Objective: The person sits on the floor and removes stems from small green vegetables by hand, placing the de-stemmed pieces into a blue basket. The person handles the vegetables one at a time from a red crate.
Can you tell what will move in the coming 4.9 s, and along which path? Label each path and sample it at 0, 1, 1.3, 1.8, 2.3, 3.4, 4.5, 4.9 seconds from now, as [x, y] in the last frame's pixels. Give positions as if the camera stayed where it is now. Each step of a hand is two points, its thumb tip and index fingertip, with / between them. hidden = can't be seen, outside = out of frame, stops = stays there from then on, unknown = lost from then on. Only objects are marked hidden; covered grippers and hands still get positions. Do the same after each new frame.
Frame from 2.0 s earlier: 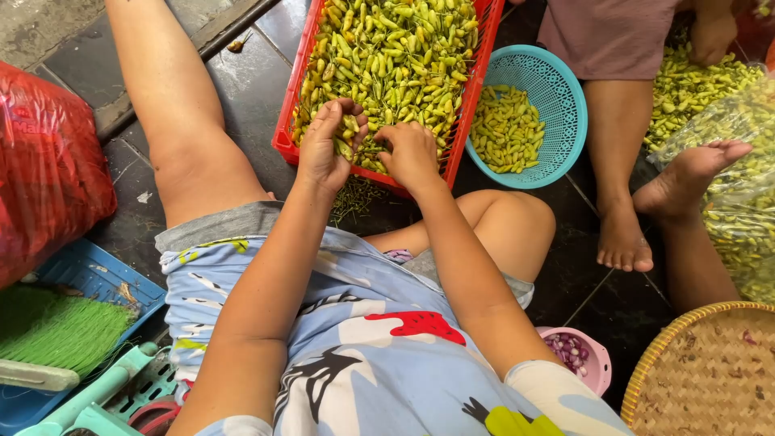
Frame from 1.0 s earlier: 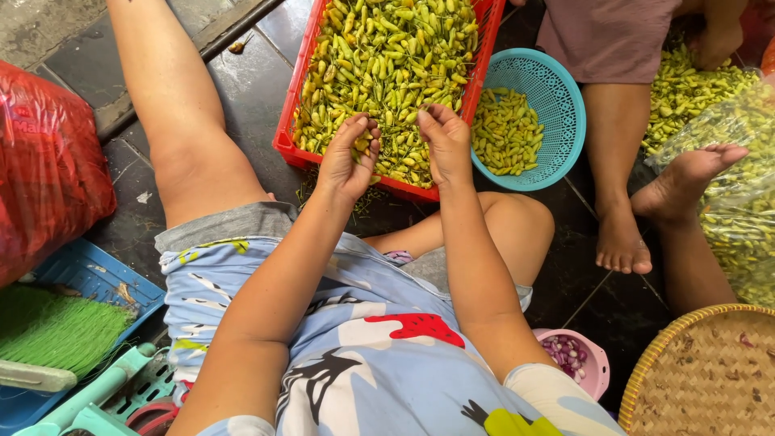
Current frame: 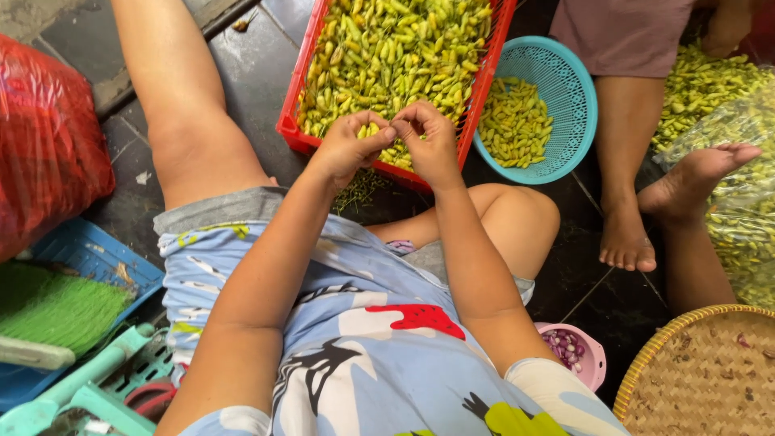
handful of green and orange chilies: [366, 133] [289, 118] [321, 143] [340, 148] [415, 175] hidden hidden hidden
left hand: [397, 130]/[391, 129] [281, 85]/[287, 83] [317, 111]/[324, 112] [331, 119]/[346, 125] [407, 143]/[420, 150] [389, 187]/[389, 185] [374, 121]/[380, 116] [391, 119]/[391, 121]
right hand: [392, 116]/[392, 123] [311, 210]/[317, 209] [341, 188]/[335, 172] [372, 281]/[379, 271] [441, 166]/[415, 171] [338, 126]/[330, 110] [428, 122]/[428, 115] [411, 135]/[414, 126]

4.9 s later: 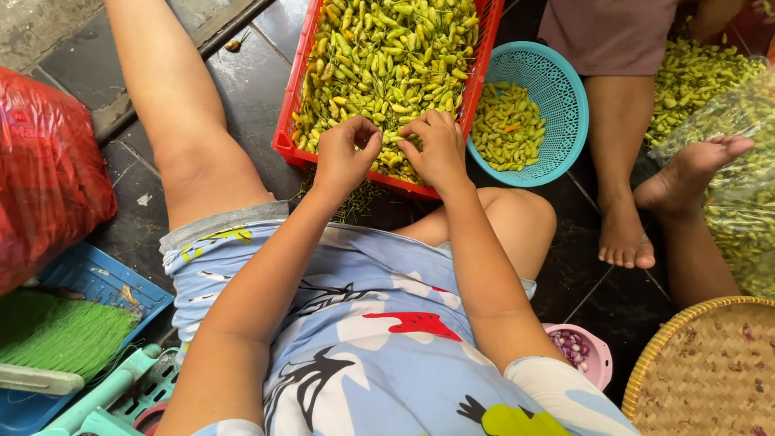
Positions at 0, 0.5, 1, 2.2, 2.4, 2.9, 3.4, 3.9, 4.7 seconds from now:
small green chili pepper: hidden [399, 130] [393, 148] [388, 126] hidden hidden hidden hidden hidden
handful of green chilies: hidden hidden hidden hidden hidden [381, 135] [379, 129] [409, 128] [389, 136]
left hand: [378, 132]/[379, 134] [395, 131]/[401, 128] [393, 149]/[398, 145] [385, 116]/[391, 122] [374, 117]/[378, 117] [397, 129]/[395, 123] [380, 108]/[378, 106] [408, 102]/[410, 101] [387, 111]/[381, 117]
right hand: [400, 146]/[402, 137] [398, 129]/[404, 111] [411, 120]/[408, 133] [414, 132]/[417, 118] [408, 139]/[411, 136] [403, 133]/[408, 133] [407, 163]/[405, 158] [412, 155]/[416, 152] [410, 154]/[411, 147]

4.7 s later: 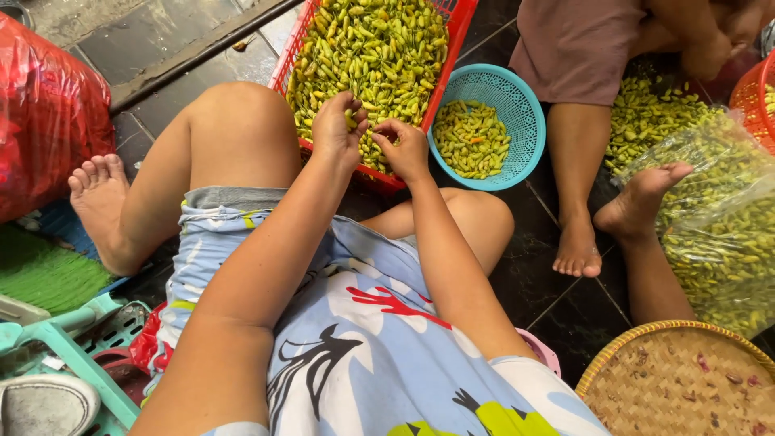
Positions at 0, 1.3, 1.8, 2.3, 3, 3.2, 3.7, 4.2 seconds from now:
left hand: [351, 95]/[346, 100] [332, 131]/[334, 142] [121, 181]/[106, 213] [125, 242]/[140, 248] [132, 218]/[155, 242] [141, 229]/[159, 242] [155, 237]/[170, 255] [140, 233]/[148, 253]
right hand: [371, 136]/[372, 130] [376, 110]/[380, 105] [381, 116]/[384, 118] [383, 118]/[384, 113] [381, 113]/[382, 113] stops

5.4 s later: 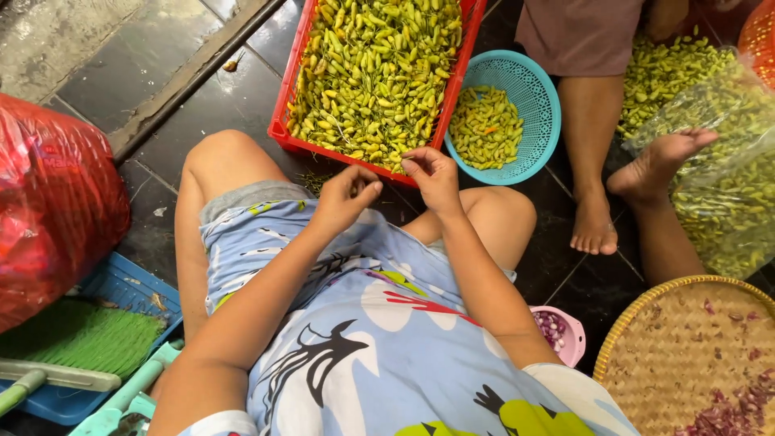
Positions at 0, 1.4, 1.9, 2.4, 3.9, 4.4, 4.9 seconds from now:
handful of green chilies: hidden hidden [349, 182] [340, 178] [340, 168] [356, 159] [363, 171]
left hand: [379, 188]/[377, 180] [373, 180]/[382, 189] [349, 164]/[354, 167] [340, 163]/[348, 160] [339, 159]/[341, 153] [376, 151]/[374, 149] [379, 163]/[380, 164]
right hand: [401, 160]/[402, 154] [382, 184]/[385, 181] [407, 169]/[401, 156] [373, 186]/[370, 172] [376, 180]/[379, 175] [378, 155]/[379, 148] [384, 162]/[382, 161]

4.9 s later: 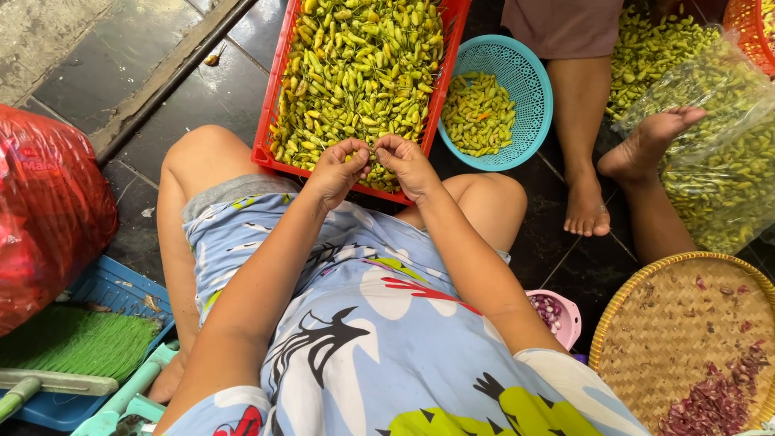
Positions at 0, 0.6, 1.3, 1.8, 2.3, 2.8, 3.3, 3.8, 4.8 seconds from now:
handful of green chilies: [352, 159] [343, 161] [338, 158] [354, 167] [348, 163] [351, 152] [325, 145] [326, 149] [335, 154]
left hand: [368, 150]/[369, 151] [352, 146]/[354, 145] [340, 142]/[345, 137] [367, 152]/[366, 148] [357, 152]/[365, 146] [371, 152]/[365, 139] [334, 129]/[336, 129] [327, 132]/[331, 128] [336, 131]/[340, 135]
right hand: [372, 148]/[371, 147] [388, 141]/[386, 135] [376, 147]/[383, 138] [365, 147]/[369, 140] [391, 149]/[385, 130] [372, 154]/[371, 147] [354, 146]/[354, 151] [367, 146]/[368, 131] [383, 162]/[387, 154]

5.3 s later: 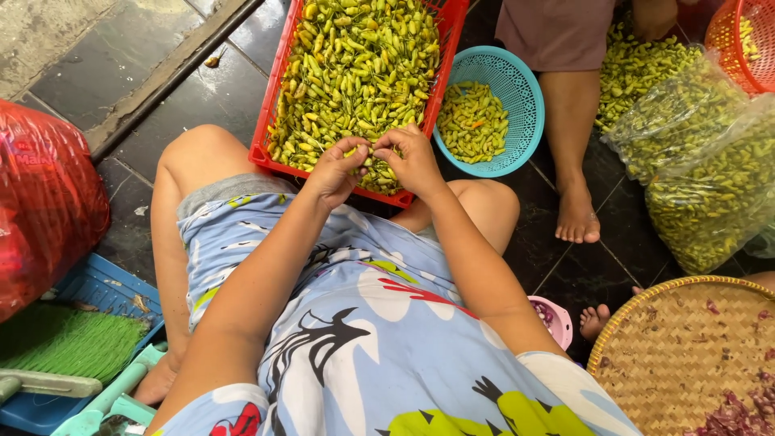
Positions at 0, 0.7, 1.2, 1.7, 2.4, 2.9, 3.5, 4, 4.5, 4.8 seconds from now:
handful of green chilies: [355, 157] [341, 160] [350, 148] [334, 142] [330, 150] [340, 149] [324, 142] [334, 148] [342, 150] [348, 157]
left hand: [367, 149]/[368, 143] [332, 138]/[348, 139] [364, 135]/[366, 130] [341, 135]/[344, 132] [331, 139]/[339, 121] [357, 144]/[356, 141] [317, 119]/[327, 125] [341, 133]/[341, 133] [361, 146]/[357, 141] [366, 160]/[366, 152]
right hand: [372, 151]/[374, 149] [362, 136]/[368, 130] [370, 125]/[372, 122] [375, 135]/[370, 122] [371, 154]/[371, 146] [360, 143]/[361, 137] [362, 149]/[363, 142] [373, 134]/[377, 133] [368, 143]/[369, 142] [371, 150]/[370, 149]

